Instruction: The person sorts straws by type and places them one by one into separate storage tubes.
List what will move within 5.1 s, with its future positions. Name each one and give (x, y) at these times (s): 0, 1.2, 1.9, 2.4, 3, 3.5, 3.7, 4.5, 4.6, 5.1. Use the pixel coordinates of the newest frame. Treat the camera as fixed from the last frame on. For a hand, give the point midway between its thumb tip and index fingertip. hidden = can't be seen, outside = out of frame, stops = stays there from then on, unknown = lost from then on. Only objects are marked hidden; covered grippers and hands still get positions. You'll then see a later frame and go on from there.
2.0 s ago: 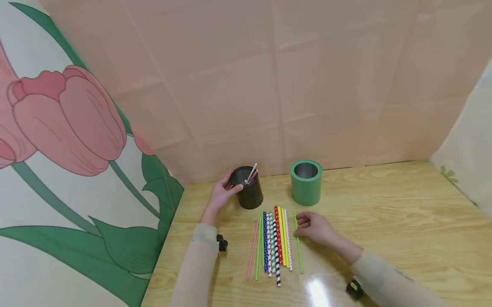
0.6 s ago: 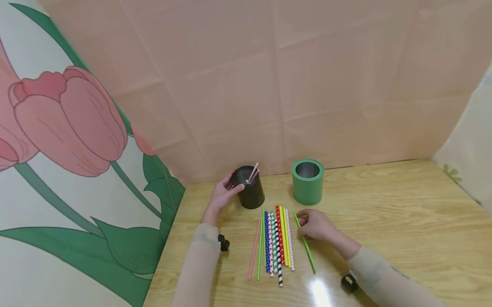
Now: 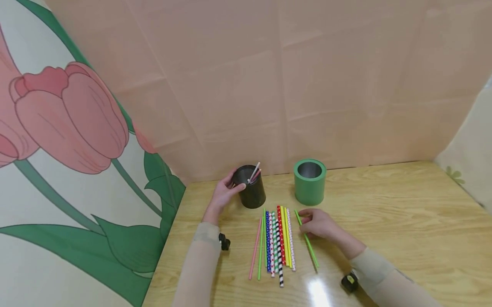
thin green straw: (307, 240) (303, 230) (295, 199) (295, 180) (291, 172) (284, 164) (278, 164) (260, 173) (255, 172) (255, 172)
right hand: (310, 223) (309, 214) (303, 192) (308, 172) (302, 168) (297, 158) (291, 158) (275, 161) (276, 161) (280, 161)

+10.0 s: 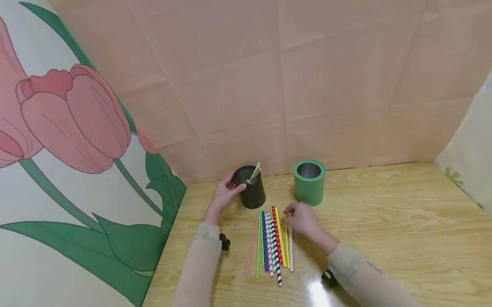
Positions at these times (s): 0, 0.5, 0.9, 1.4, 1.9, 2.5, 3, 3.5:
thin yellow straw: (287, 238) (288, 238) (286, 238) (285, 239) (285, 239) (288, 239) (304, 232) (307, 231)
right hand: (292, 218) (291, 218) (291, 217) (290, 219) (289, 221) (291, 219) (301, 212) (304, 209)

